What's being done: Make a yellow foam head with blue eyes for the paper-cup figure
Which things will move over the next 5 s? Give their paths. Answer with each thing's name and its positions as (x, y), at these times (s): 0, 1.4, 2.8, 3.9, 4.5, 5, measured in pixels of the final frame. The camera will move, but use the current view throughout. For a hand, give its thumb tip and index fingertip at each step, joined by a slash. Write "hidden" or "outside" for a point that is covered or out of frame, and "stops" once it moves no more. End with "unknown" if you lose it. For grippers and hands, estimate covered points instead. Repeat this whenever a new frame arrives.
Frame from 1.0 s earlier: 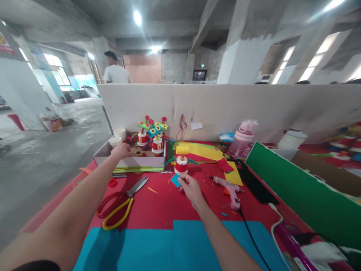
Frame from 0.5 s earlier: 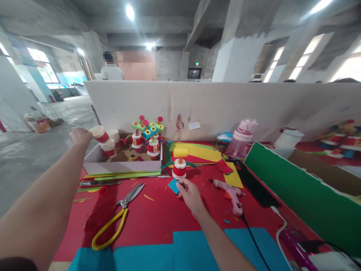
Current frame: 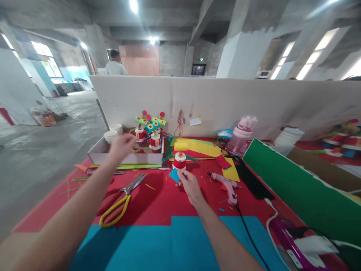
small blue foam piece: (175, 175) (172, 181) (174, 180) (175, 175) (175, 173) (184, 170)
right hand: (178, 172)/(176, 175) (175, 176)/(175, 179) (175, 176)/(175, 177) (176, 177)/(176, 179) (175, 176)/(174, 174) (182, 172)/(183, 169)

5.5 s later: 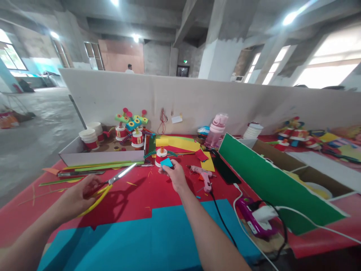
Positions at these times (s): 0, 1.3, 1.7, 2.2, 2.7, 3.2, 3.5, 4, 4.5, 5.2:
scissors with yellow and red handles: (108, 184) (147, 175) stops
left hand: (102, 192)/(104, 182) (143, 181)/(147, 173) (145, 180)/(148, 173) (145, 180)/(148, 174) (144, 181)/(147, 176) (145, 180)/(147, 176) (144, 181)/(148, 174) (143, 181)/(146, 178) stops
right hand: (163, 165)/(165, 164) (169, 159)/(171, 159) (168, 160)/(171, 160) (168, 160)/(171, 160) (169, 159)/(172, 159) (170, 159)/(172, 159) (169, 160)/(170, 160) (167, 161)/(169, 162) (168, 161)/(171, 161) (169, 160)/(169, 159)

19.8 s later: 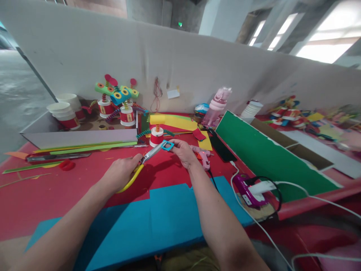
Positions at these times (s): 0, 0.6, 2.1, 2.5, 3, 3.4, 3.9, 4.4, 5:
small blue foam piece: (168, 145) (168, 145) (168, 147) (168, 148) (168, 149) (169, 148) (158, 147) (148, 159) (139, 151)
scissors with yellow and red handles: (142, 161) (141, 161) (142, 163) (141, 162) (141, 163) (141, 163) (120, 146) (129, 152) (118, 150)
left hand: (138, 166)/(139, 164) (139, 166)/(139, 165) (139, 167)/(140, 164) (138, 167)/(139, 165) (138, 167)/(139, 165) (137, 167)/(139, 166) (135, 148)/(137, 148) (145, 160)/(140, 148) (137, 152)/(128, 143)
right hand: (166, 145)/(165, 144) (167, 144)/(166, 143) (166, 147)/(165, 147) (166, 146)/(166, 146) (166, 149)/(167, 148) (166, 148)/(166, 148) (159, 146)/(161, 147) (147, 158)/(149, 158) (140, 154)/(140, 151)

